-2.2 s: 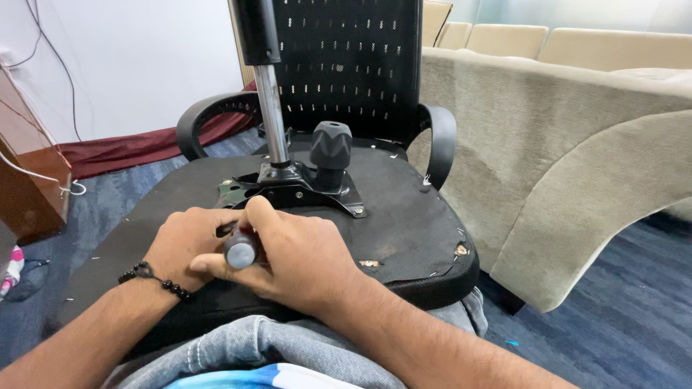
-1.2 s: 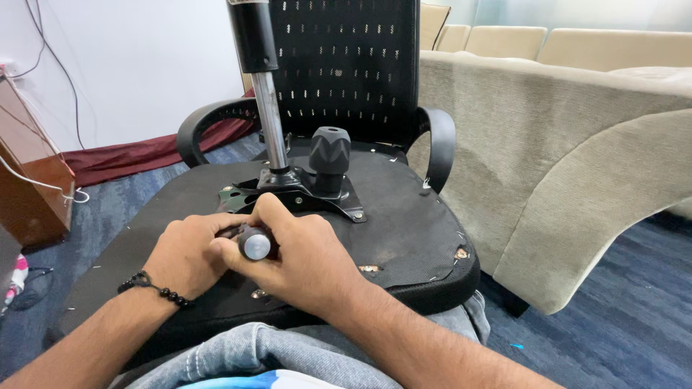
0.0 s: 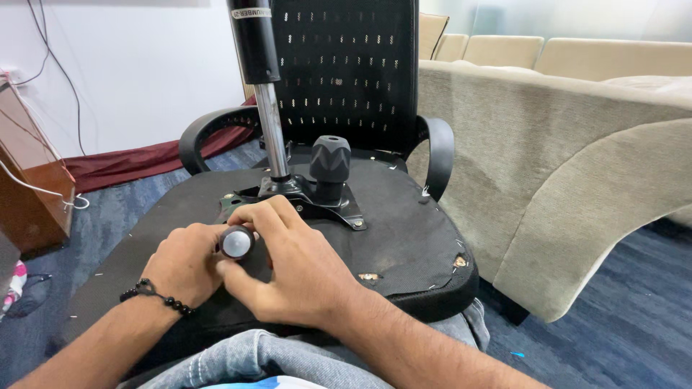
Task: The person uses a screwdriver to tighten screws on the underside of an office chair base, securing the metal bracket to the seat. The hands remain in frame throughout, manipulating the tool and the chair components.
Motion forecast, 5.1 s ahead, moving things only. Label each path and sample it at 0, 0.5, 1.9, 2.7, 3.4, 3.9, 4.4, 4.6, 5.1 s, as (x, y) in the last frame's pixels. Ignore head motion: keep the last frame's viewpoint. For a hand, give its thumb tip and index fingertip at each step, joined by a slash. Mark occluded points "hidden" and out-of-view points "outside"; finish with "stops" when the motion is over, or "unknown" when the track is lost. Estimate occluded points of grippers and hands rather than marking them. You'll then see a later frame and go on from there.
dark-handled screwdriver with silver end cap: (235, 242) (257, 232) (256, 268) (259, 245) (237, 241) (270, 224) (272, 229) (265, 231) (283, 250)
left hand: (228, 258)/(239, 239) (238, 244)/(249, 225) (248, 251)/(254, 246) (248, 243)/(254, 229) (241, 244)/(248, 238) (250, 233)/(253, 233) (255, 240)/(254, 236) (256, 237)/(255, 226) (261, 242)/(252, 232)
right hand: (229, 266)/(235, 223) (230, 246)/(253, 205) (231, 268)/(248, 245) (238, 258)/(275, 252) (241, 269)/(248, 221) (249, 230)/(267, 206) (279, 199)/(295, 207) (272, 215)/(287, 217) (279, 267)/(286, 237)

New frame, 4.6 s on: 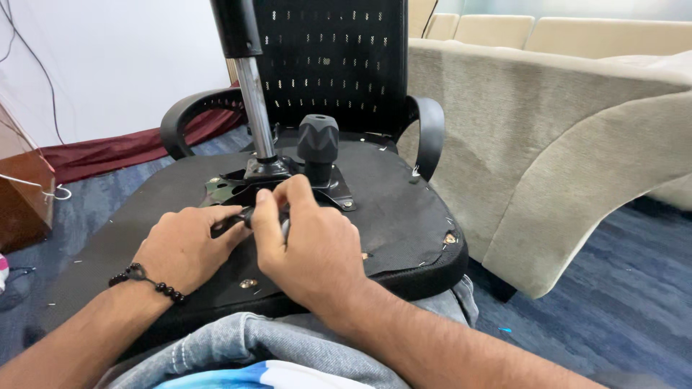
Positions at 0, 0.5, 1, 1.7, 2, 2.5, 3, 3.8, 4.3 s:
dark-handled screwdriver with silver end cap: (253, 218) (272, 238) (249, 236) (253, 236) (253, 239) (257, 235) (270, 240) (249, 244) (249, 228)
right hand: (260, 202)/(276, 204) (268, 255)/(275, 224) (255, 269)/(258, 241) (256, 267)/(261, 250) (254, 275)/(250, 257) (261, 213)/(292, 236) (251, 237)/(283, 267) (231, 277)/(269, 252) (259, 288)/(262, 245)

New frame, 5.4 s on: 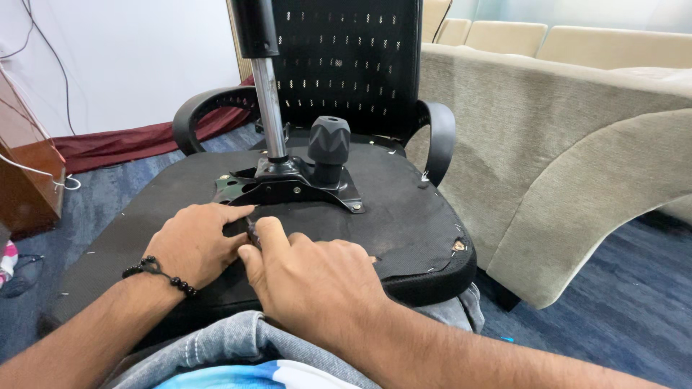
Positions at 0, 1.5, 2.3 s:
right hand: (252, 259)/(273, 244) (241, 277)/(269, 250) (253, 270)/(264, 250)

